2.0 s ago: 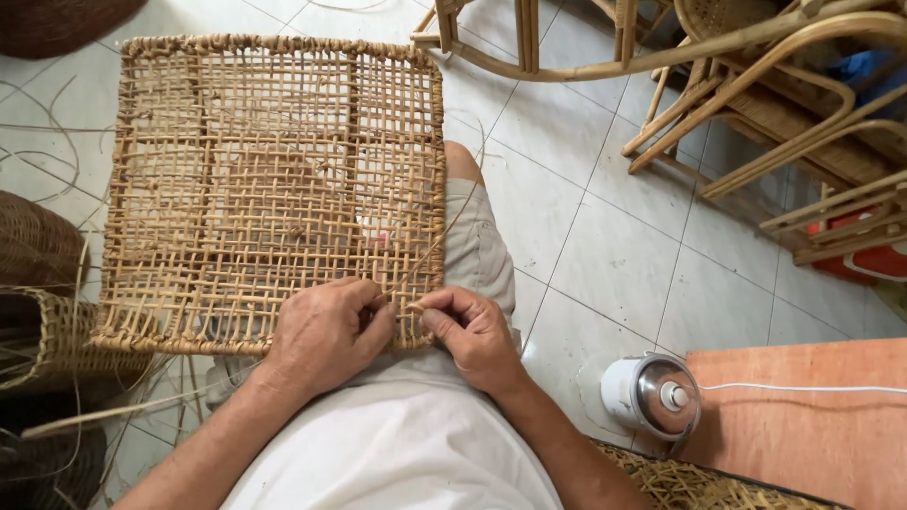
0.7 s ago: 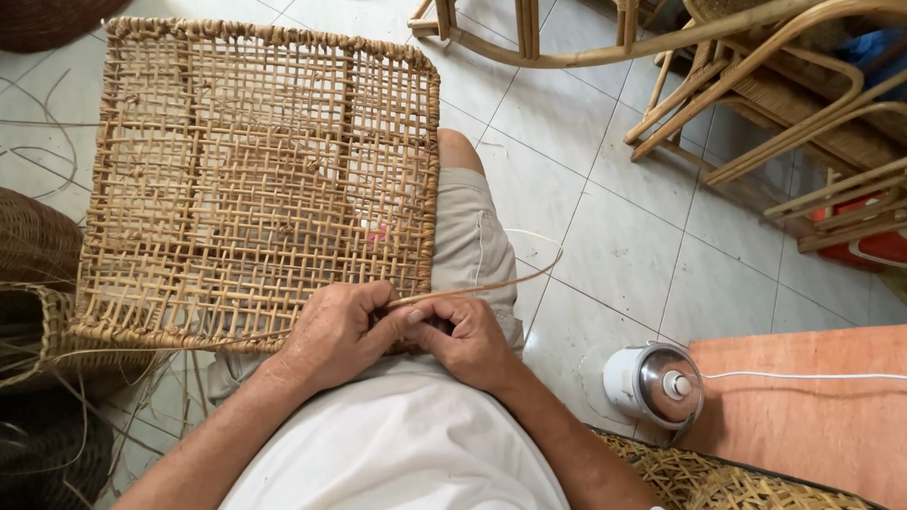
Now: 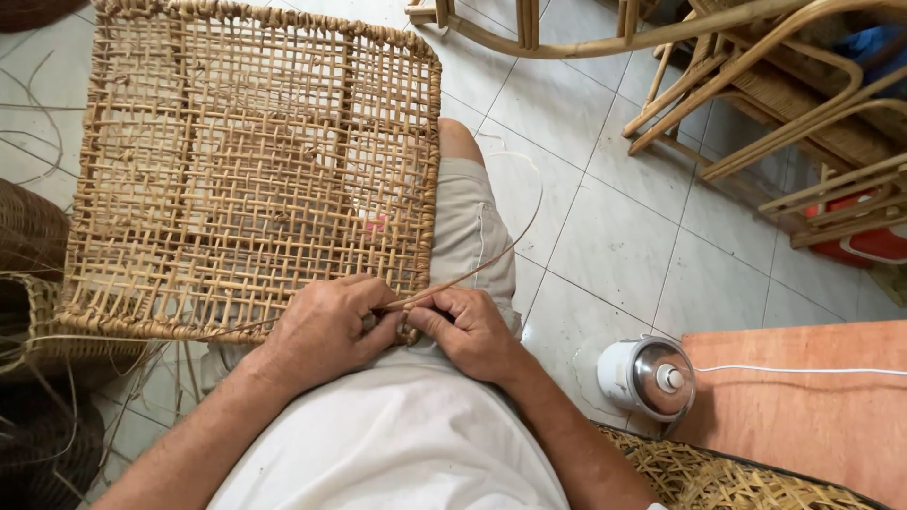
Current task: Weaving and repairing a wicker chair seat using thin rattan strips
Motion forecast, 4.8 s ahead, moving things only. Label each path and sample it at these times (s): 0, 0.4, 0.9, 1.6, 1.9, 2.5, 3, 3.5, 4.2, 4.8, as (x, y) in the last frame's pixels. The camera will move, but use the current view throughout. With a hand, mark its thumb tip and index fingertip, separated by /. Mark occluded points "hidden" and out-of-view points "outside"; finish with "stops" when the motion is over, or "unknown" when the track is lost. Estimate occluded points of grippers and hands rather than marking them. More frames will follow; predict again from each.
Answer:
long thin rattan strip: (415, 297) (415, 300) (427, 302) (421, 303) (420, 309) (428, 310) (426, 315) (425, 320) (413, 316) (411, 323)
left hand: (400, 321)/(386, 314) (402, 321)/(392, 310) (404, 319)/(391, 320) (403, 322)/(391, 316) (401, 332)/(391, 319) (402, 330)/(395, 327) (401, 332)/(381, 325) (399, 321)/(380, 321) (382, 331)/(364, 326) (383, 340)/(358, 337)
right hand: (410, 312)/(409, 324) (417, 307)/(415, 329) (416, 313)/(413, 326) (418, 322)/(416, 331) (416, 319)/(413, 333) (413, 316)/(416, 331) (401, 349)/(410, 331) (402, 324)/(402, 312) (409, 325)/(400, 334) (400, 338)/(400, 339)

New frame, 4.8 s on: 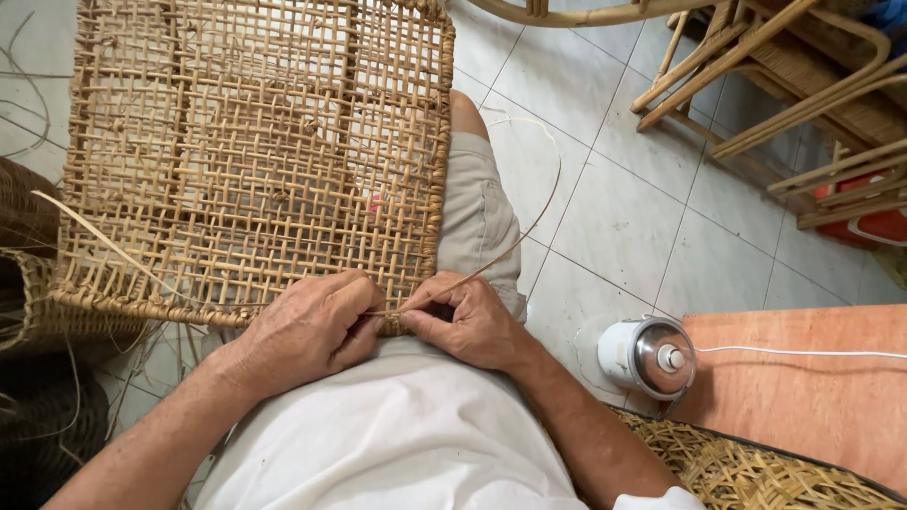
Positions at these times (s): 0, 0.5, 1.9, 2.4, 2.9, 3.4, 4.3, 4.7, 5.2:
long thin rattan strip: (414, 305) (416, 306) (411, 283) (482, 286) (552, 202) (408, 264) (546, 323) (604, 169) (619, 168)
left hand: (385, 322)/(360, 318) (383, 324)/(359, 319) (375, 285)/(382, 291) (416, 309)/(420, 304) (22, 236)/(17, 226) (384, 274)/(369, 267) (392, 298)/(361, 303) (439, 291)/(408, 291) (321, 211)/(315, 177)
right hand: (402, 320)/(403, 321) (398, 326)/(406, 324) (453, 334)/(433, 318) (504, 277)/(477, 270) (742, 178)/(724, 182) (461, 281)/(459, 232) (424, 322)/(408, 286) (476, 297)/(463, 282) (508, 308)/(505, 300)

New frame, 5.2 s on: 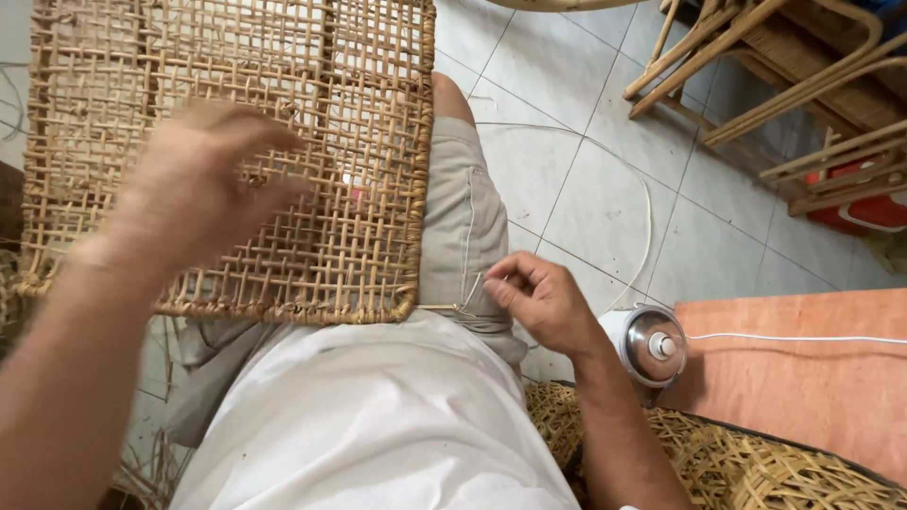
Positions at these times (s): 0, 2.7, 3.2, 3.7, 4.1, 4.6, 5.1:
woven wicker seat panel: (227, 149) (211, 192) (72, 406) (125, 382) (126, 371) (99, 412) (104, 351)
long thin rattan strip: (602, 147) (635, 475) hidden (723, 347) (776, 435) outside (642, 496)
left hand: (297, 191)/(290, 156) outside unknown

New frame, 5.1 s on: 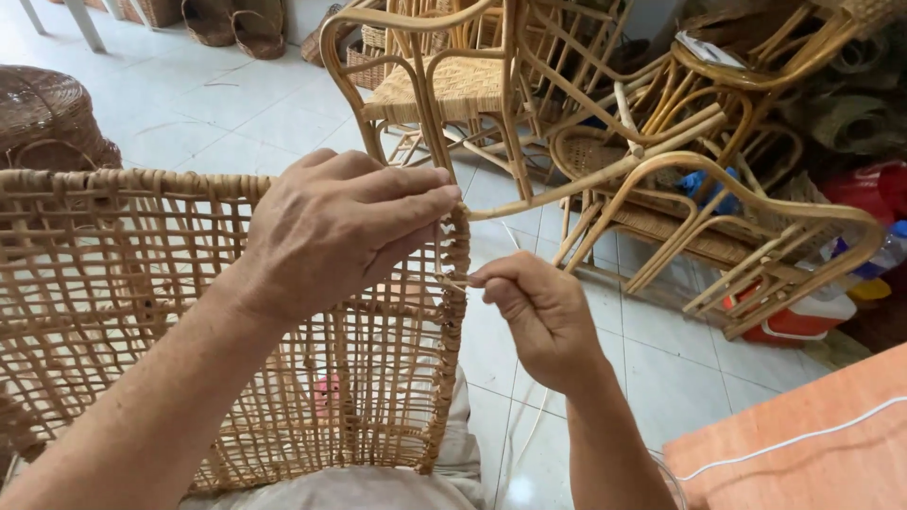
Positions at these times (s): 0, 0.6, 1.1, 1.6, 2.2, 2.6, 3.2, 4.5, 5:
woven wicker seat panel: (248, 340) (267, 338) (266, 338) (272, 335) (271, 339) (275, 344) (280, 330) stops
long thin rattan strip: (539, 411) (521, 406) (505, 386) (492, 368) (502, 371) (512, 390) (521, 390) (505, 363) (506, 370)
left hand: (435, 221)/(453, 199) (457, 234)/(471, 207) (453, 260)/(467, 214) (455, 257)/(466, 218) (443, 243)/(463, 217) (450, 258)/(469, 224) (456, 280)/(472, 230) (462, 281)/(481, 228) (467, 282)/(480, 225)
right hand: (487, 289)/(473, 287) (511, 280)/(502, 263) (511, 271)/(499, 272) (504, 282)/(493, 288) (497, 234)/(492, 231) (496, 260)/(482, 263) (511, 284)/(494, 290) (523, 296)/(512, 297) (518, 302)/(506, 302)

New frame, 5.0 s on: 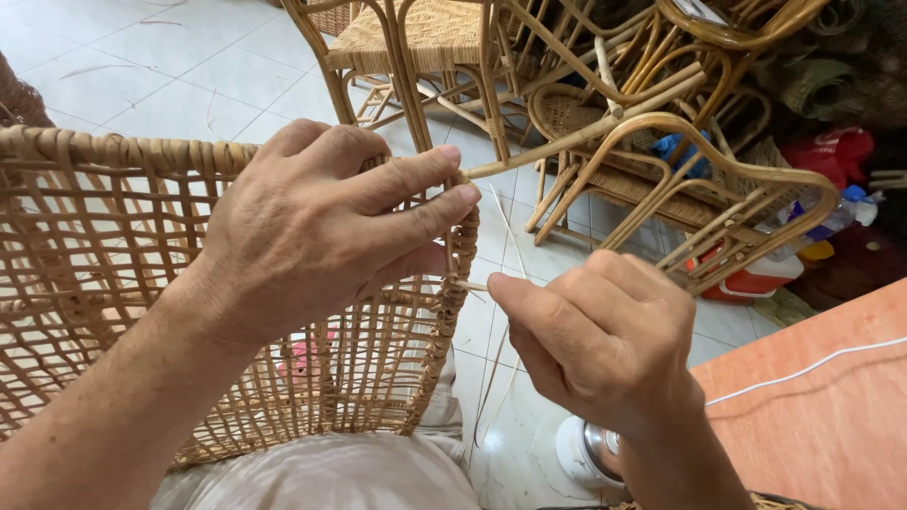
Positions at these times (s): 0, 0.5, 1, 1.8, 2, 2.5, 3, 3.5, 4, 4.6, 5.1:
woven wicker seat panel: (241, 319) (245, 318) (251, 318) (248, 302) (248, 298) (265, 295) (265, 298) (263, 298) (258, 305) (252, 308) (254, 317)
long thin rattan strip: (496, 361) (516, 254) (510, 433) (519, 392) (498, 378) (504, 384) (503, 379) (500, 379) (509, 334) (503, 324) (518, 380)
left hand: (452, 261)/(465, 197) (428, 226)/(472, 204) (442, 243)/(487, 218) (471, 250)/(478, 208) (487, 264)/(490, 210) (494, 265)/(493, 214) (488, 264)/(492, 220) (489, 261)/(493, 220) (487, 269)/(492, 227) (484, 264)/(491, 230) (479, 272)/(492, 236)
right hand: (509, 285)/(496, 287) (497, 302)/(486, 294) (474, 334)/(483, 333) (520, 303)/(531, 295) (523, 317)/(547, 318) (521, 318)/(547, 331) (521, 318)/(545, 337) (527, 314)/(545, 336) (522, 330)/(529, 353) (503, 329)/(520, 352) (553, 353)/(559, 348)

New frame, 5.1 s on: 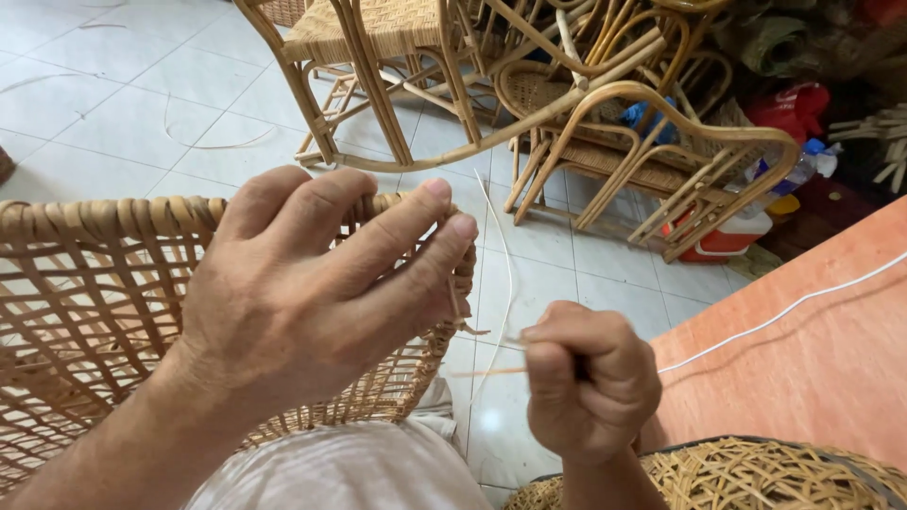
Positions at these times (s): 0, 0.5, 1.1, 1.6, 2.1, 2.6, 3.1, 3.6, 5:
woven wicker seat panel: (213, 333) (216, 334) (226, 328) (233, 323) (244, 316) (243, 317) (239, 319) (239, 319) (246, 323)
long thin rattan strip: (499, 371) (472, 401) (483, 334) (512, 409) (503, 399) (491, 376) (488, 376) (489, 387) (478, 388)
left hand: (451, 264)/(462, 227) (453, 267)/(472, 245) (459, 281)/(472, 262) (458, 282)/(465, 260) (473, 289)/(463, 255) (469, 296)/(463, 257) (471, 294)/(463, 257) (471, 292)/(468, 259) (463, 282)/(469, 259)
right hand: (532, 341)/(538, 336) (475, 343)/(490, 345) (480, 337)/(489, 343) (526, 337)/(524, 327) (508, 329)/(512, 318) (513, 315)/(520, 320) (514, 317)/(519, 322) (519, 323)/(525, 340) (490, 338)/(495, 348)

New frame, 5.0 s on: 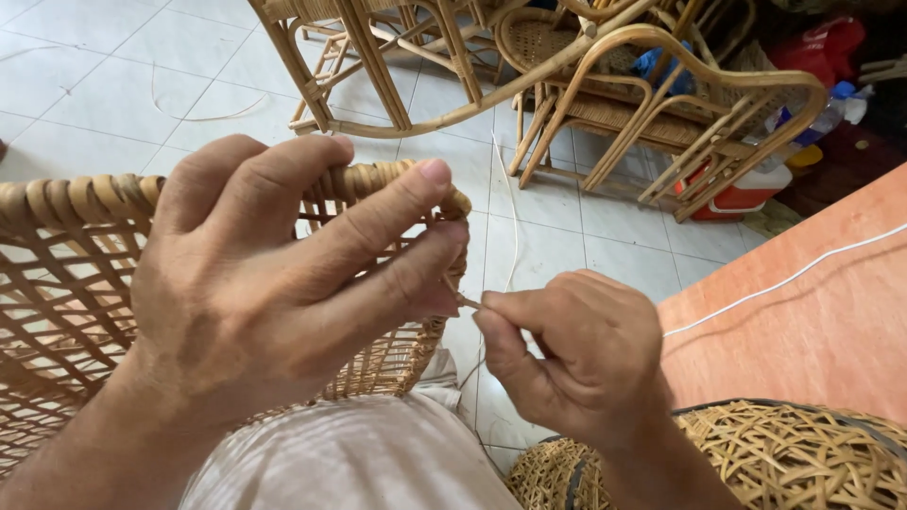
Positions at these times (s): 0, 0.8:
long thin rattan strip: (473, 368) (450, 300)
left hand: (451, 257)/(456, 232) (421, 217)/(446, 217)
right hand: (485, 316)/(490, 326) (453, 304)/(462, 314)

